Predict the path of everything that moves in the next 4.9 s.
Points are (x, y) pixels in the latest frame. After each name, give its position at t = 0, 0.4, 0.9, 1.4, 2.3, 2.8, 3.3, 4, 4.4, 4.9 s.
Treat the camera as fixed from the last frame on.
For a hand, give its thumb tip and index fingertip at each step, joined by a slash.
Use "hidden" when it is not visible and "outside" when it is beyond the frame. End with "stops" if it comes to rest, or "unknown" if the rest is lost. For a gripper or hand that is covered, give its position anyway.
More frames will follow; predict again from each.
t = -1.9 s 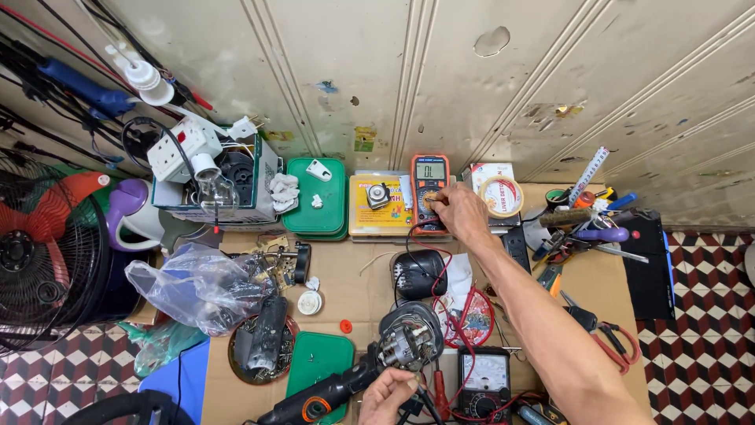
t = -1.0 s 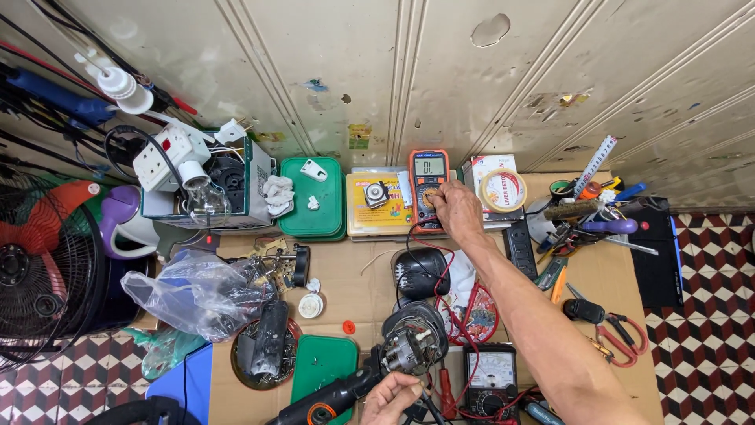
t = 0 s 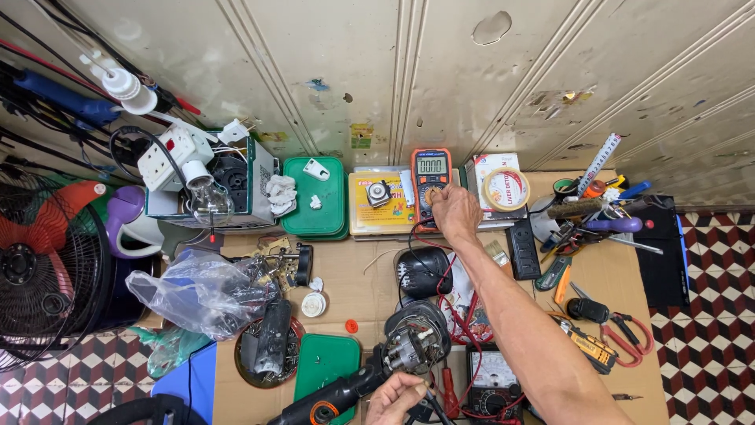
black test probe: (436, 408) (443, 412) outside outside outside outside outside outside stops
red test probe: hidden hidden (461, 321) (498, 382) outside outside outside outside outside (461, 424)
right hand: (432, 194)/(441, 201) (528, 268)/(520, 283) (461, 331)/(470, 321) (495, 392)/(486, 365) (449, 421)/(439, 404) (450, 415)/(439, 402) (457, 410)/(442, 396) (456, 409)/(443, 399) (452, 404)/(442, 394) (450, 404)/(438, 393)

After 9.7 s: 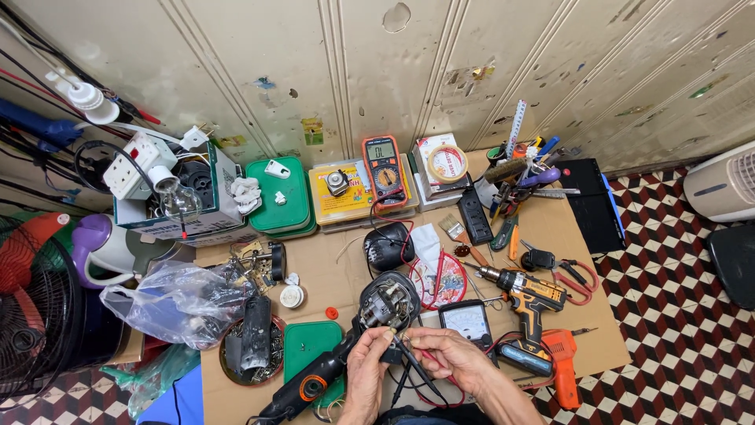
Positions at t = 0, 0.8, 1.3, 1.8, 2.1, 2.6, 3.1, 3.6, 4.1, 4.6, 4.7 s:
small black capacitor: (393, 355) (392, 354) (394, 355) (393, 355) (392, 359) (393, 368) (396, 369) (397, 371) (395, 371) (401, 354) (401, 349)
red test probe: (429, 358) (428, 356) (429, 352) (432, 348) stops
left hand: (386, 334)/(391, 332) (385, 335)/(391, 332) (386, 336)/(391, 333) (385, 337)/(389, 333) (383, 342)/(386, 338) (382, 352)/(385, 347) (384, 354)/(386, 349) (385, 356)/(387, 351) (383, 356)/(385, 351) (391, 340)/(395, 336) (393, 334)/(397, 331)

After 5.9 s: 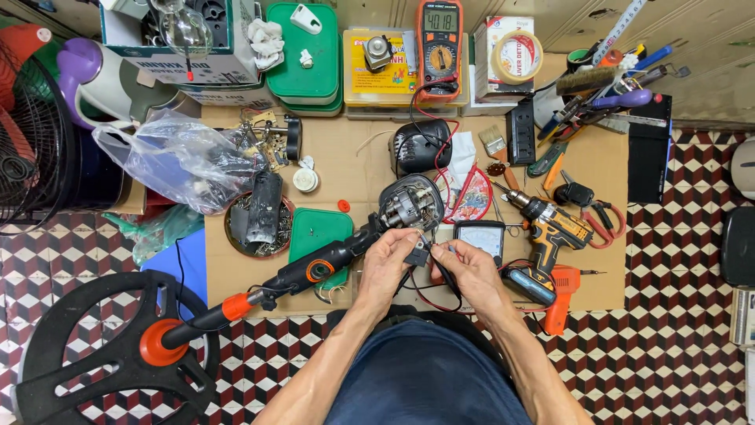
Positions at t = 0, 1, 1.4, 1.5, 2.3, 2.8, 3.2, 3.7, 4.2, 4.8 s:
orange digital multimeter: (439, 50) (439, 50) (439, 50) (439, 50) (440, 43) (423, 45) (427, 44) (428, 42) (445, 42) (452, 47)
black test probe: (445, 274) (443, 273) (440, 259) (441, 255) (455, 257) (445, 254) stops
red test probe: (453, 250) (453, 249) (472, 183) (472, 178) hidden hidden hidden hidden hidden hidden
right hand: (436, 250)/(431, 260) (433, 249)/(431, 261) (470, 198)/(466, 207) (486, 146)/(482, 159) (444, 47)/(450, 41) (434, 50)/(430, 39) (441, 51)/(429, 42) (436, 52)/(439, 40) (449, 47)/(450, 35) (502, 65)/(505, 40)

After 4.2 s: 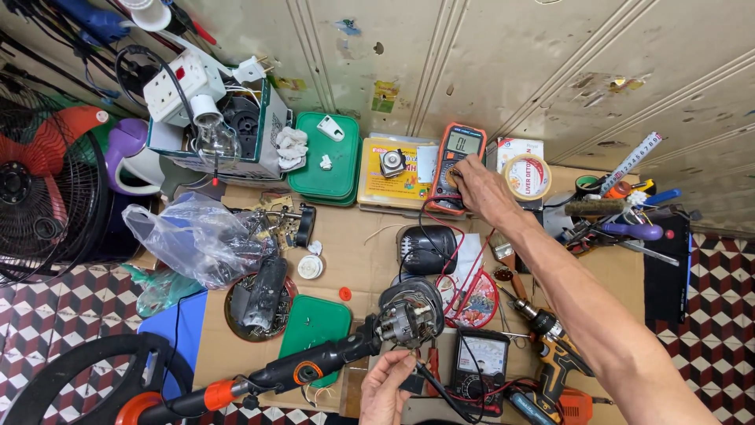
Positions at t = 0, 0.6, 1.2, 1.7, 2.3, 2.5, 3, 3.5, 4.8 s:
black test probe: (438, 386) (433, 384) (433, 385) (430, 386) (432, 387) (432, 387) (434, 392) (428, 383) (423, 379)
red test probe: hidden hidden (457, 411) (457, 411) (454, 401) (452, 397) (450, 400) (449, 397) (446, 391)
right hand: (457, 180)/(459, 169) (503, 215)/(509, 189) (450, 387)/(438, 368) (439, 388)/(430, 375) (439, 379)/(433, 372) (440, 376)/(433, 369) (438, 378)/(433, 372) (439, 373)/(436, 370) (439, 371)/(434, 365)

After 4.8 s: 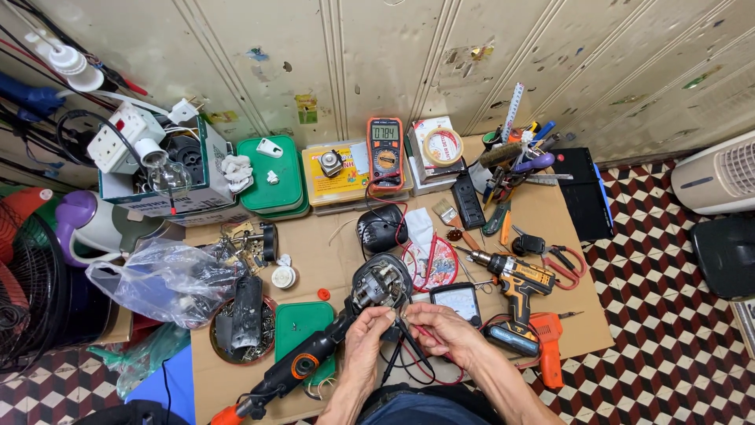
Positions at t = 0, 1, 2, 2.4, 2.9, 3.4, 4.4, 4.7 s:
small black capacitor: (392, 333) (401, 343) (383, 352) (393, 354) (397, 356) (382, 360) (388, 362) (388, 361)
black test probe: (413, 345) (423, 348) (441, 270) stops
red test probe: (425, 333) (437, 358) hidden hidden hidden hidden hidden hidden
red-handled scissors: (559, 260) (559, 260) (563, 262) (549, 265) (581, 294) (461, 366) (445, 353) (442, 353)
left hand: (389, 315)/(391, 311) (399, 323)/(401, 320) (379, 331)/(378, 325) (380, 337)/(386, 326) (387, 343)/(389, 335) (377, 346)/(379, 339) stops
right hand: (413, 318)/(409, 315) (422, 361)/(424, 364) (558, 276)/(569, 260) (551, 278)/(561, 260) (575, 312)/(572, 315) (458, 379)/(462, 375) (442, 376)/(464, 360) (444, 382)/(463, 353)

